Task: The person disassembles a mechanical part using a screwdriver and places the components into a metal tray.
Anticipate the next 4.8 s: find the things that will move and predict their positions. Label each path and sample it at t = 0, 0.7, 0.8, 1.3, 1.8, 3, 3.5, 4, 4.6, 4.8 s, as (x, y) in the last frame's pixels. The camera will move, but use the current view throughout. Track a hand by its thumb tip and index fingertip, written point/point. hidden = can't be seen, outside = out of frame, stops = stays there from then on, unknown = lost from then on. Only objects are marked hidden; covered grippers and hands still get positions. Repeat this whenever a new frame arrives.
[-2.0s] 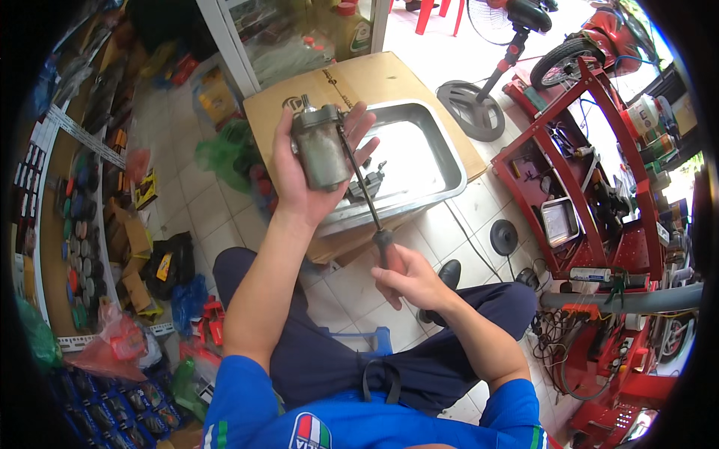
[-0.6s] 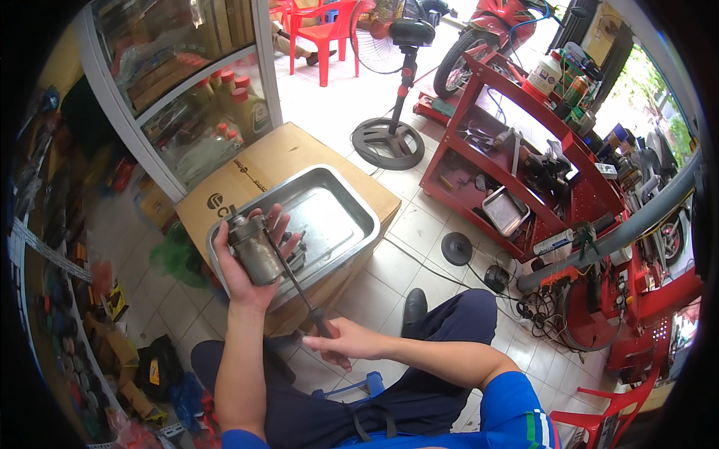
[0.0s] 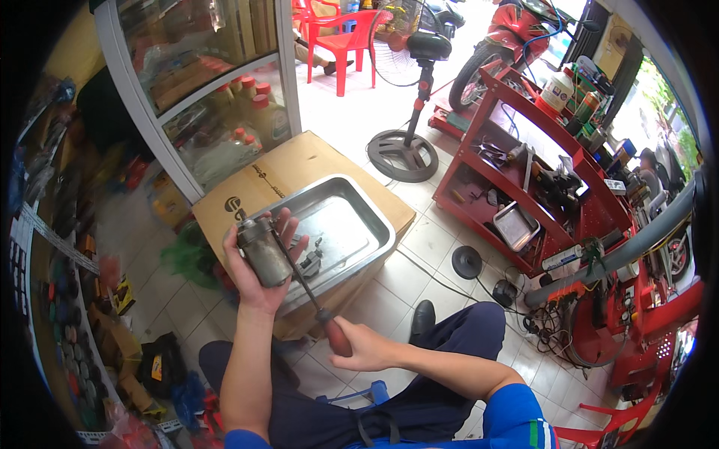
right hand: (326, 352)/(328, 336) (319, 369)/(325, 351) (323, 372)/(325, 349) (323, 372)/(327, 349) (321, 369)/(319, 343) (331, 368)/(327, 351) (332, 363)/(327, 346) (332, 363)/(328, 346) (324, 368)/(319, 349) (327, 367)/(315, 344)

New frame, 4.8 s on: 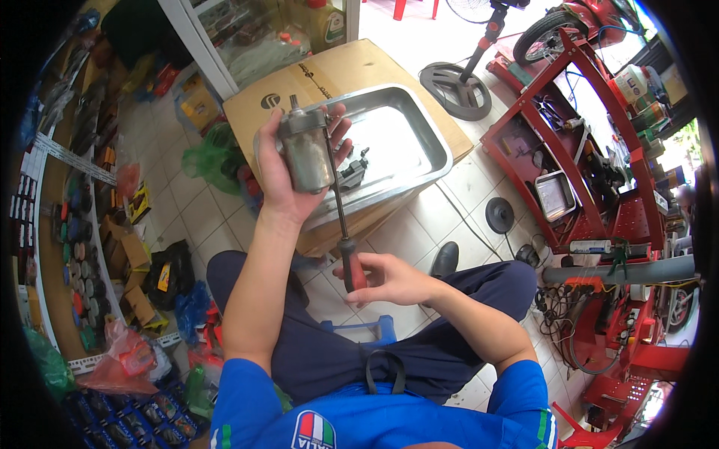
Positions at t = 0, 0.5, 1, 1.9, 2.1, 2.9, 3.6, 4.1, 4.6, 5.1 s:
red-handled screwdriver: (342, 221) (349, 219) (353, 225) (362, 213) (363, 207) (361, 205) (372, 202) (423, 147) (396, 127) (399, 122)
cylindrical metal motor body: (308, 159) (311, 162) (309, 160) (311, 163) (311, 163) (300, 158) (301, 160) (323, 163) (337, 165) (332, 155)
grey metal motor end cap: (301, 123) (305, 125) (302, 123) (307, 130) (307, 131) (296, 127) (297, 128) (321, 131) (336, 132) (330, 125)
left hand: (271, 113)/(324, 107) (276, 113)/(328, 109) (274, 112)/(326, 108) (282, 115)/(326, 113) (283, 115)/(325, 113) (273, 121)/(318, 113) (270, 127)/(315, 122) (297, 117)/(338, 128) (308, 116)/(352, 129) (303, 109)/(344, 118)
right hand: (349, 295)/(339, 266) (346, 291)/(347, 263) (348, 288)/(347, 269) (346, 274)/(347, 258) (346, 271)/(348, 257) (347, 271)/(349, 255) (354, 264)/(354, 247) (388, 165)/(377, 164) (362, 145)/(356, 146) (359, 141)/(357, 149)

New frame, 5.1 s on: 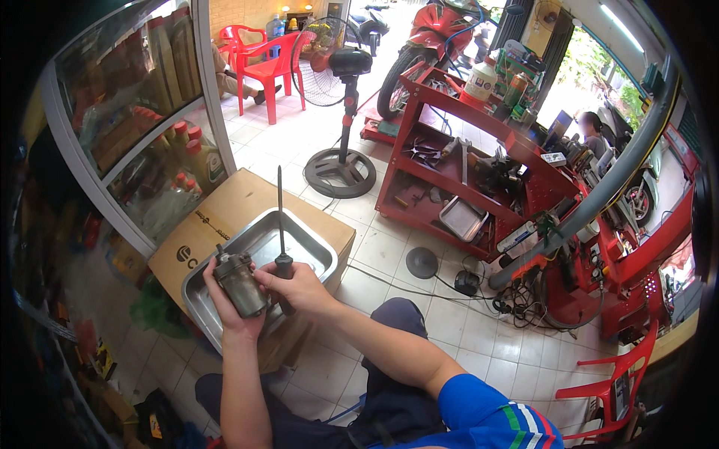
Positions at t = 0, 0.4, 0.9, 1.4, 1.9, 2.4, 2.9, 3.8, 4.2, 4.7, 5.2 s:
red-handled screwdriver: (282, 245) (283, 231) (273, 236) (277, 233) (291, 233) (286, 305) (290, 314) (292, 308) (289, 318) (281, 327) (280, 328)
cylindrical metal motor body: (243, 291) (234, 285) (237, 282) (244, 280) (251, 272) (240, 270) (241, 271) (241, 272) (245, 274) (252, 276) (249, 278)
grey metal motor end cap: (231, 267) (222, 264) (226, 260) (229, 260) (234, 258) (222, 258) (223, 256) (224, 255) (227, 255) (236, 255) (234, 255)
left hand: (208, 260)/(240, 258) (203, 260)/(232, 258) (190, 263)/(233, 255) (194, 264)/(242, 253) (214, 264)/(246, 252) (201, 263)/(215, 250) (201, 262)/(215, 250) (202, 261)/(217, 250) (207, 262)/(222, 251) (213, 261)/(231, 249) (211, 261)/(230, 251)
right hand: (257, 273)/(260, 278) (269, 262)/(278, 267) (266, 263)/(284, 273) (271, 262)/(283, 270) (282, 259)/(292, 263) (291, 329)/(310, 338) (298, 339)/(316, 345) (299, 333)/(310, 337) (289, 346)/(290, 342) (298, 376)/(289, 362) (300, 380)/(286, 358)

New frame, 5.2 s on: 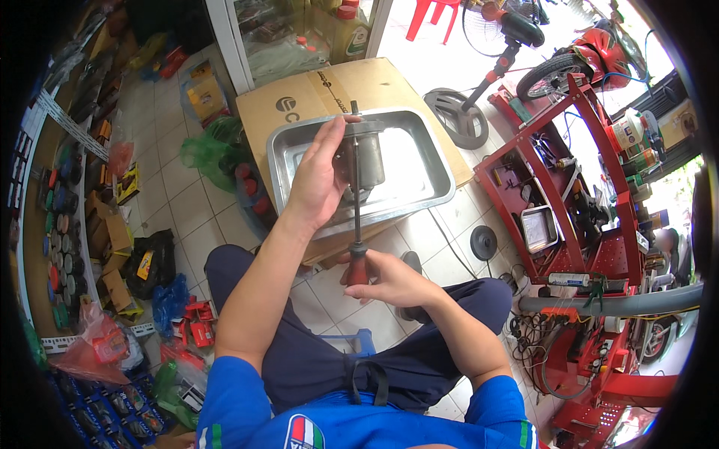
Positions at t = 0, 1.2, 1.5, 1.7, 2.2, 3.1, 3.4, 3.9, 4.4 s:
red-handled screwdriver: (357, 227) (353, 227) (354, 229) (358, 230) (372, 232) (445, 151) (397, 143) (426, 130) (402, 130)
cylindrical metal motor body: (364, 159) (362, 158) (363, 160) (369, 163) (361, 158) (382, 173) (376, 179) (358, 161) (339, 161)
grey metal motor end cap: (361, 128) (356, 128) (359, 129) (365, 133) (351, 129) (378, 145) (374, 153) (344, 136) (328, 136)
left hand: (332, 121)/(357, 122) (329, 119)/(354, 122) (331, 121)/(355, 123) (347, 131)/(360, 127) (345, 136)/(354, 121) (351, 132)/(377, 133) (365, 141)/(374, 133) (337, 129)/(349, 125) (313, 130)/(329, 126)
right hand: (347, 291)/(342, 261) (335, 293)/(335, 274) (336, 299)/(346, 283) (337, 303)/(347, 287) (351, 304)/(356, 287) (391, 174)/(400, 173) (374, 173)/(392, 170) (399, 158)/(403, 165) (394, 157)/(402, 163)

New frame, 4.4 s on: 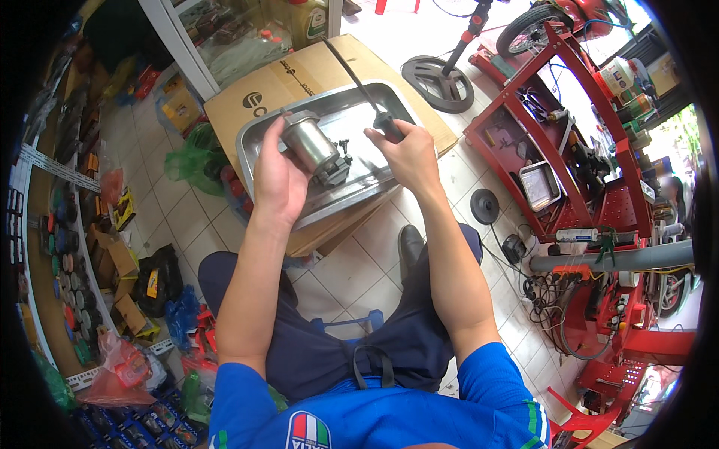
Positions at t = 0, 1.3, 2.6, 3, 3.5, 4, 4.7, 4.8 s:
red-handled screwdriver: (372, 103) (411, 137) (428, 141) stops
cylindrical metal motor body: (311, 146) (334, 152) (382, 169) (366, 185) (388, 165) (361, 188) (368, 181) (374, 179)
grey metal motor end cap: (295, 123) (324, 121) (375, 150) (355, 174) (382, 144) (350, 175) (356, 168) (367, 162)
left hand: (278, 120)/(295, 113) (320, 122)/(304, 111) (361, 187)/(339, 127) (373, 204)/(341, 110) (360, 170)/(333, 115) (375, 205)/(336, 105) (371, 192)/(341, 114) (367, 188)/(337, 113)
right hand: (368, 132)/(380, 137) (368, 161)/(393, 132) (355, 182)/(373, 150) (346, 205)/(359, 169) (367, 179)/(380, 150) (345, 212)/(361, 178) (354, 202)/(366, 169) (357, 195)/(368, 160)

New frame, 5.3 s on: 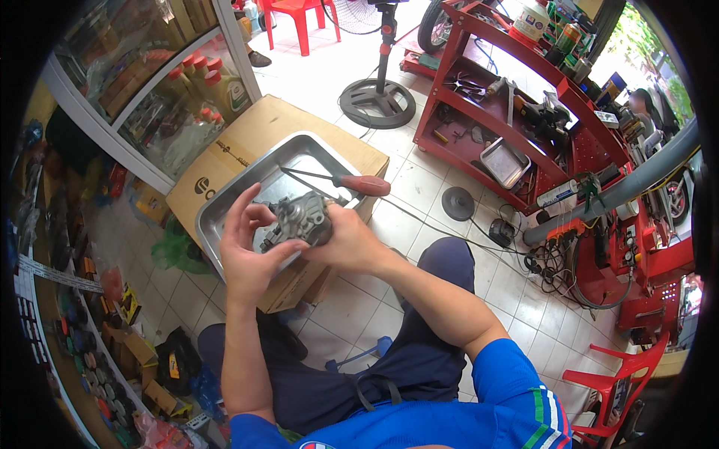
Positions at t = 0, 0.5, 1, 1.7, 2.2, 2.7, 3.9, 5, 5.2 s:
cylindrical metal motor body: (315, 228) (313, 229) (307, 234) (322, 220) (314, 229) (308, 232) (333, 213) (328, 229) (325, 229)
grey metal motor end cap: (299, 218) (298, 218) (289, 227) (309, 209) (296, 222) (282, 216) (246, 205) (263, 196) (261, 196)
left hand: (301, 244)/(258, 187) (301, 245)/(260, 185) (299, 242)/(265, 183) (289, 244)/(258, 194) (312, 250)/(273, 187) (280, 230)/(241, 184) (255, 225)/(247, 189) (217, 206)/(266, 183) (218, 203)/(265, 181)
right hand: (304, 250)/(304, 214) (300, 253)/(302, 216) (303, 259)/(301, 222) (309, 241)/(307, 206) (300, 251)/(291, 204) (298, 257)/(301, 220) (309, 239)/(310, 223) (316, 259)/(312, 235) (316, 263)/(310, 236)

